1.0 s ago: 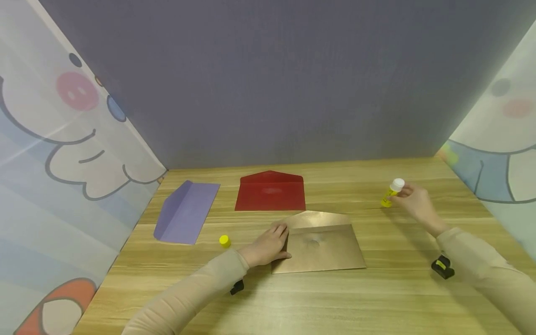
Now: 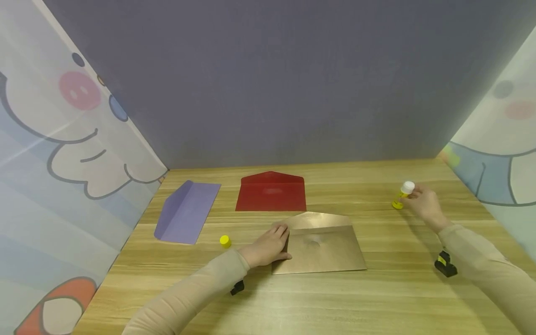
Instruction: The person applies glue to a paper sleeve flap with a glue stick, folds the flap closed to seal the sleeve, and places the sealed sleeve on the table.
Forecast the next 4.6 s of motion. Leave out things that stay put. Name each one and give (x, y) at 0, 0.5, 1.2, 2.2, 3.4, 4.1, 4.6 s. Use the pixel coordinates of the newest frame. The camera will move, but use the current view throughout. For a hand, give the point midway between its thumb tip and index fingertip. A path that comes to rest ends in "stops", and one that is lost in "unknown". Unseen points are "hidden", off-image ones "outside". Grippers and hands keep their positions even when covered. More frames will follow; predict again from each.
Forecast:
right hand: (409, 195) (410, 195) (412, 196) (397, 188) (344, 232) stops

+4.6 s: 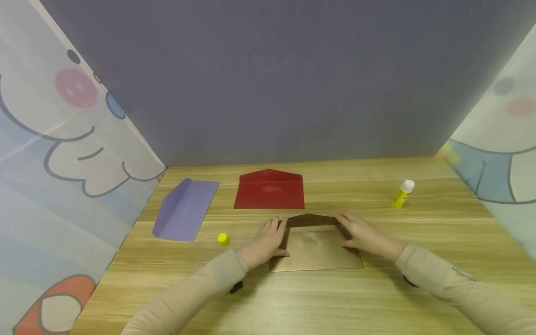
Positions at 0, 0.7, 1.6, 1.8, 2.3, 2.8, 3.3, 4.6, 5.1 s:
right hand: (341, 233) (339, 240) (340, 245) (340, 245) (338, 245) (328, 246) (309, 254) (320, 256) (325, 255)

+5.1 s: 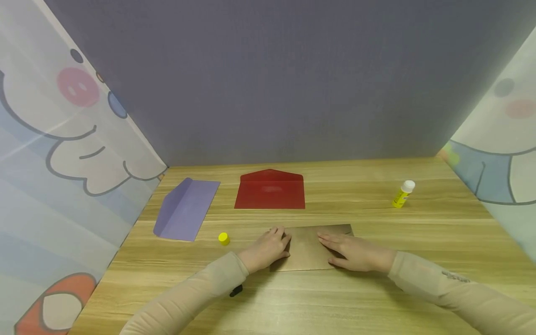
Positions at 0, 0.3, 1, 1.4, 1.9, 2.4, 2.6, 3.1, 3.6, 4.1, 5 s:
right hand: (325, 255) (322, 254) (304, 260) (311, 259) (322, 259) (331, 255) (331, 253) (315, 257) (305, 259) (306, 258) (326, 255)

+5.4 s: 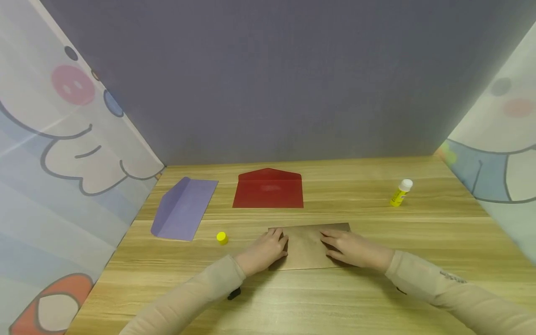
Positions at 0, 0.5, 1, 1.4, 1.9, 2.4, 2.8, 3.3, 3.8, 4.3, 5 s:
gold-brown envelope: (312, 247) (312, 246) (312, 246) (313, 244) (314, 244) (318, 245) (320, 241) (328, 204) (337, 189) (342, 187) (343, 187)
left hand: (288, 249) (286, 268) (278, 264) (281, 262) (278, 244) (273, 242) (275, 241) (285, 203) (301, 190) (307, 189) (313, 198)
right hand: (326, 250) (337, 258) (346, 264) (348, 262) (357, 244) (364, 239) (369, 241) (375, 201) (379, 186) (378, 192) (377, 193)

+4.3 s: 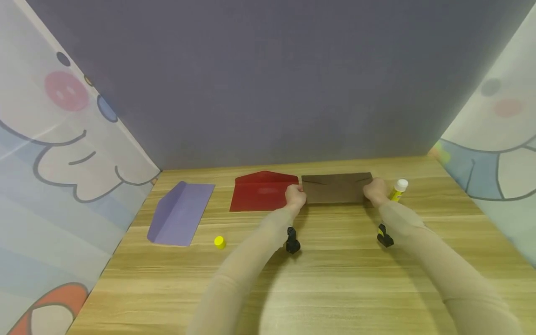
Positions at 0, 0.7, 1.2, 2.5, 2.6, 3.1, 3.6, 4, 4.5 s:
left hand: (304, 191) (310, 200) (311, 194) (236, 191) (235, 191) (231, 194) (232, 194) (229, 197) (234, 193)
right hand: (375, 192) (373, 194) (363, 190) (297, 182) (296, 182) (296, 183) (296, 184) (296, 188) (307, 186)

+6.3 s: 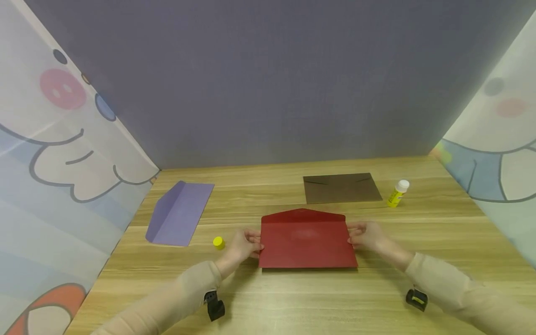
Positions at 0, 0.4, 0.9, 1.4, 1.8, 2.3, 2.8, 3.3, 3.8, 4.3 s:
red envelope: (306, 241) (308, 248) stops
left hand: (262, 246) (262, 253) (264, 258) (265, 259) (274, 253) (279, 247) stops
right hand: (352, 239) (354, 246) (354, 250) (352, 252) (344, 248) (338, 247) (339, 244) (341, 245) (340, 245) (355, 215)

